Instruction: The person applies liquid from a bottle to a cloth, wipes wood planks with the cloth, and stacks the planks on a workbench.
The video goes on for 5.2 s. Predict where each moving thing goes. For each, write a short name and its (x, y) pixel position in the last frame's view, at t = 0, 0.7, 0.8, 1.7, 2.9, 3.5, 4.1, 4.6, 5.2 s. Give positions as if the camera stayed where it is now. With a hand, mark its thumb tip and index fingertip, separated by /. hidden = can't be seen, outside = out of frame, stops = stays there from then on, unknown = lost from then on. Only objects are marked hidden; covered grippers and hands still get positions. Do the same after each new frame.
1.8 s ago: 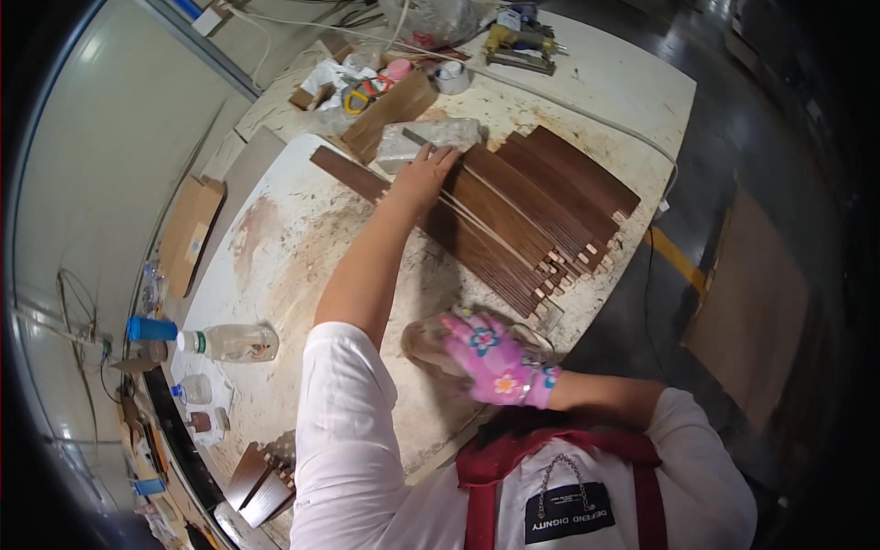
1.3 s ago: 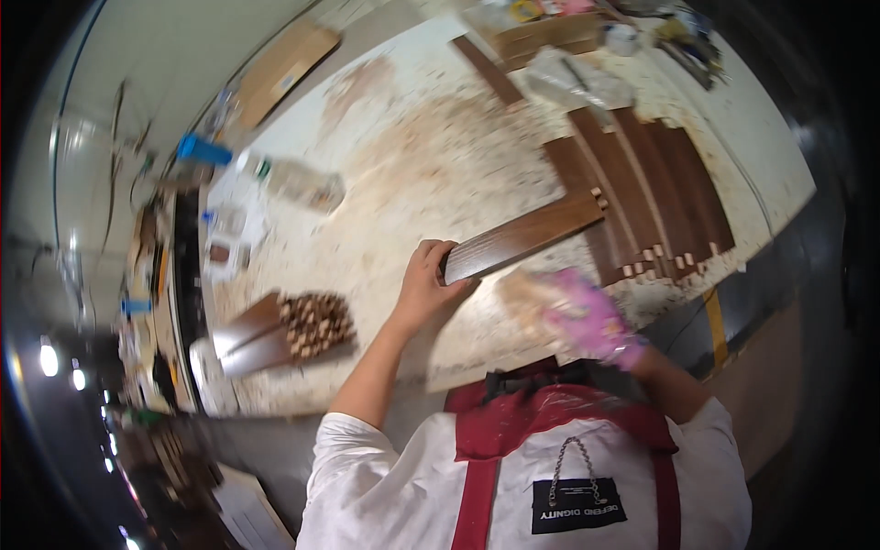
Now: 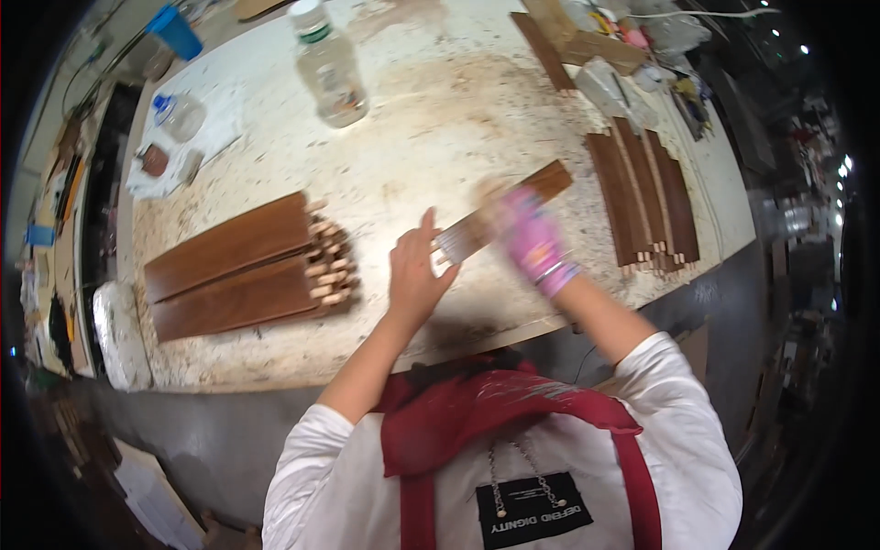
stained white cloth: (492, 203) (581, 193) (562, 182) (507, 229) (269, 27) (490, 104) (483, 147) (488, 148) (586, 134)
clear bottle with green label: (330, 69) (330, 69) (330, 69) (330, 69) (314, 74) (419, 96) (431, 111) (425, 92) (421, 37)
left hand: (453, 267)/(428, 210) (450, 271)/(426, 215) (452, 267)/(426, 211) (453, 263)/(425, 208) (337, 99)/(327, 70) (410, 124)/(427, 69) (411, 138)/(440, 93) (402, 108)/(446, 74) (435, 49)/(392, 8)
right hand: (514, 225)/(500, 206) (568, 169)/(569, 159) (556, 177)/(554, 165) (500, 204)/(505, 197) (284, 39)/(272, 11) (493, 111)/(500, 89) (514, 117)/(499, 108) (527, 118)/(501, 112) (633, 123)/(612, 107)

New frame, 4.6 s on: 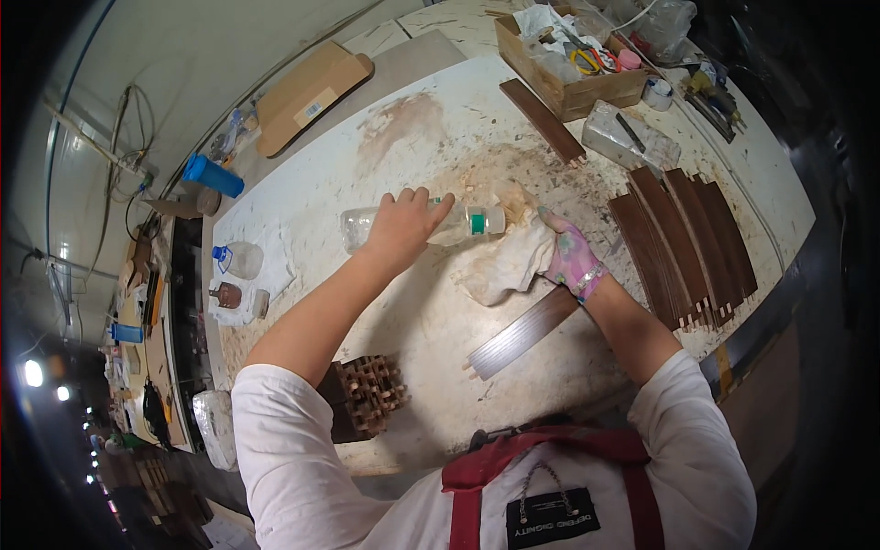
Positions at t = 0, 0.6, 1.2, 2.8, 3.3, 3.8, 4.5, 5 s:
stained white cloth: (509, 250) (594, 216) (565, 309) (538, 341) (516, 369) (579, 303) (594, 293) (513, 352)
clear bottle with green label: (429, 224) (415, 161) (414, 185) stops
brown wood plank: (523, 333) (523, 333) (531, 318) (534, 320) (529, 346) (527, 349) (544, 337) (560, 321)
left hand: (418, 237)/(447, 195) (433, 168)/(381, 138) (496, 375)/(465, 332) (498, 369)/(462, 332) (471, 380)/(498, 379) (475, 382)/(504, 381) (482, 385)/(493, 383) (519, 387)/(498, 361)
right hand: (540, 209)/(513, 210) (640, 185)/(613, 176) (559, 308)/(555, 287) (556, 299)/(552, 282) (536, 326)/(519, 316) (564, 300)/(562, 283) (588, 271)/(587, 247) (521, 364)/(515, 348)

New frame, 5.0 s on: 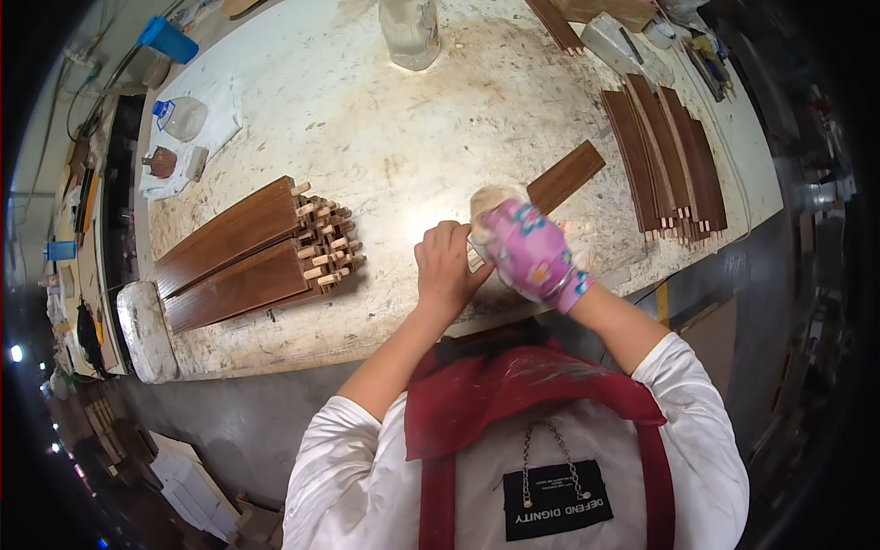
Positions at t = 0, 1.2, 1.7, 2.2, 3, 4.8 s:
stained white cloth: (494, 213) (607, 170) (598, 171) (576, 210) (636, 301) (523, 183)
brown wood plank: (542, 194) (528, 216) (295, 280) (256, 276) (231, 287) (231, 287)
brown wood plank: hidden hidden hidden hidden (634, 165) (496, 192)
left hand: (489, 263)/(469, 228) (509, 264)/(480, 217) (267, 368)/(221, 310) (216, 329)/(193, 286) (604, 115)/(599, 83) (477, 239)/(456, 206)
right hand: (502, 228)/(496, 209) (605, 127)/(603, 113) (615, 127)/(612, 109) (586, 174)/(586, 154) (655, 279)/(653, 261) (521, 203)/(512, 194)

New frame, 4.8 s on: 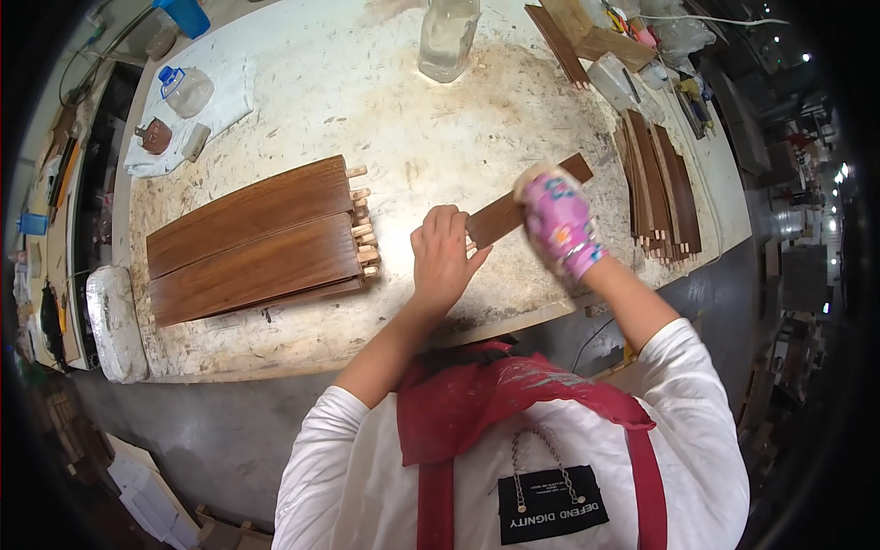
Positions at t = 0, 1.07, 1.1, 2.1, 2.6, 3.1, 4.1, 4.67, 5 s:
stained white cloth: (533, 199) (584, 178) (584, 187) (560, 138) outside (562, 25) (561, 122) (555, 53) (571, 72)
clear bottle with green label: (448, 36) (448, 36) (448, 36) (448, 36) (440, 36) (497, 38) (512, 57) (487, 37) (441, 22)
left hand: (485, 249)/(467, 216) (548, 191)/(522, 159) (559, 177)/(540, 152) (542, 67)/(546, 81) (461, 59)/(397, 33) (484, 64)/(465, 23) (467, 65)/(504, 43) (449, 64)/(454, 24) (447, 45)/(401, 23)
right hand: (530, 217)/(522, 208) (613, 156)/(594, 146) (606, 157)/(589, 147) (578, 133)/(544, 122) outside (574, 24)/(569, 12) (585, 112)/(560, 102) (584, 43)/(551, 37) (601, 71)/(570, 65)

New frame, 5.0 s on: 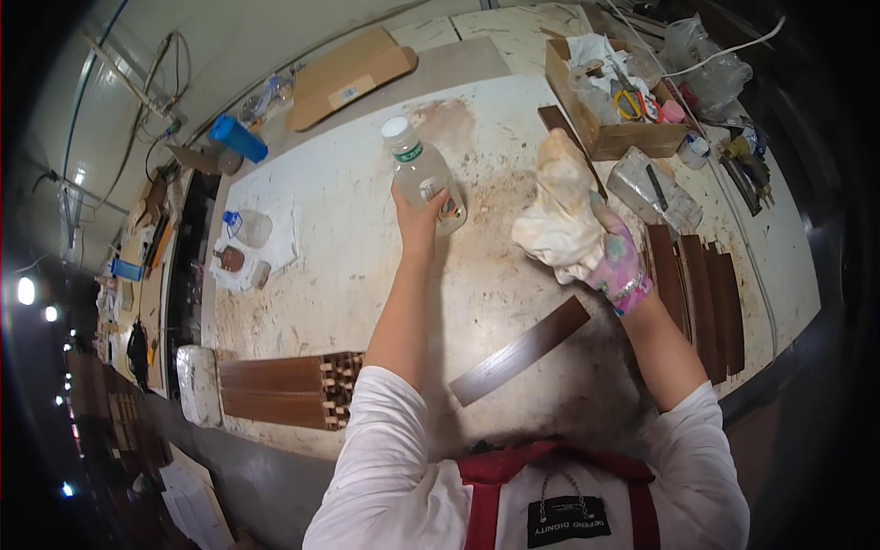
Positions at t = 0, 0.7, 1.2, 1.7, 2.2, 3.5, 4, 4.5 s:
stained white cloth: (561, 209) (516, 323) (495, 348) (617, 295) (554, 314) (423, 398) (518, 311) (570, 348)
clear bottle with green label: (426, 179) (422, 197) stops
brown wood plank: (521, 352) (508, 356) (523, 348) (528, 347) (510, 360) (493, 353) (473, 377) (488, 368)
left hand: (445, 192)/(406, 171) (487, 399)/(464, 364) (489, 391)/(456, 345) (484, 389)/(457, 345) (483, 393)/(460, 354) (439, 384)/(462, 395) (429, 394)/(452, 406) (486, 396)/(467, 359)
right hand: (596, 198)/(559, 199) (548, 346)/(552, 334) (510, 362)/(516, 355) (603, 294)/(611, 282) (579, 316)/(592, 296) (451, 404)/(446, 386) (523, 323)/(534, 315) (576, 346)/(587, 329)

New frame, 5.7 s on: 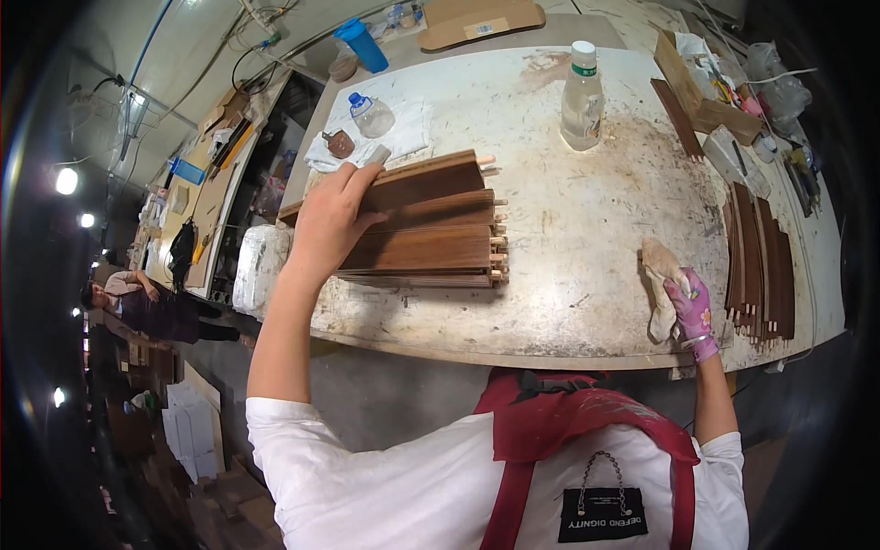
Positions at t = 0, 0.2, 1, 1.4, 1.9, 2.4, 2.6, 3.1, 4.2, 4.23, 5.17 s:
stained white cloth: (661, 289) (651, 288) (677, 311) (723, 365) (730, 329) (579, 254) (689, 206) (701, 211) (677, 198) (680, 198) (723, 235)
brown wood plank: (401, 184) (398, 196) (420, 205) stops
small bunch of brown wood planks: hidden hidden (745, 248) (734, 234) (676, 240) (647, 228) (641, 236) (640, 236) (641, 239) (642, 238) (649, 234)
left hand: (377, 218)/(373, 174) (375, 208)/(380, 186) (569, 275)/(578, 239) (737, 277)/(724, 261) (643, 263)/(643, 246) (592, 296)/(581, 260) (592, 297)/(585, 261) (591, 294)/(585, 259) (588, 298)/(582, 262) (589, 297)/(582, 262) (592, 283)/(586, 243)
right hand: (666, 283)/(671, 277) (658, 284)/(663, 280) (678, 311)/(682, 304) (730, 372)/(731, 366) (738, 327)/(741, 316) (614, 263)/(611, 253) (686, 211)/(684, 206) (694, 202)/(698, 198) (679, 189)/(683, 187) (682, 187)/(687, 187) (731, 218)/(736, 218)

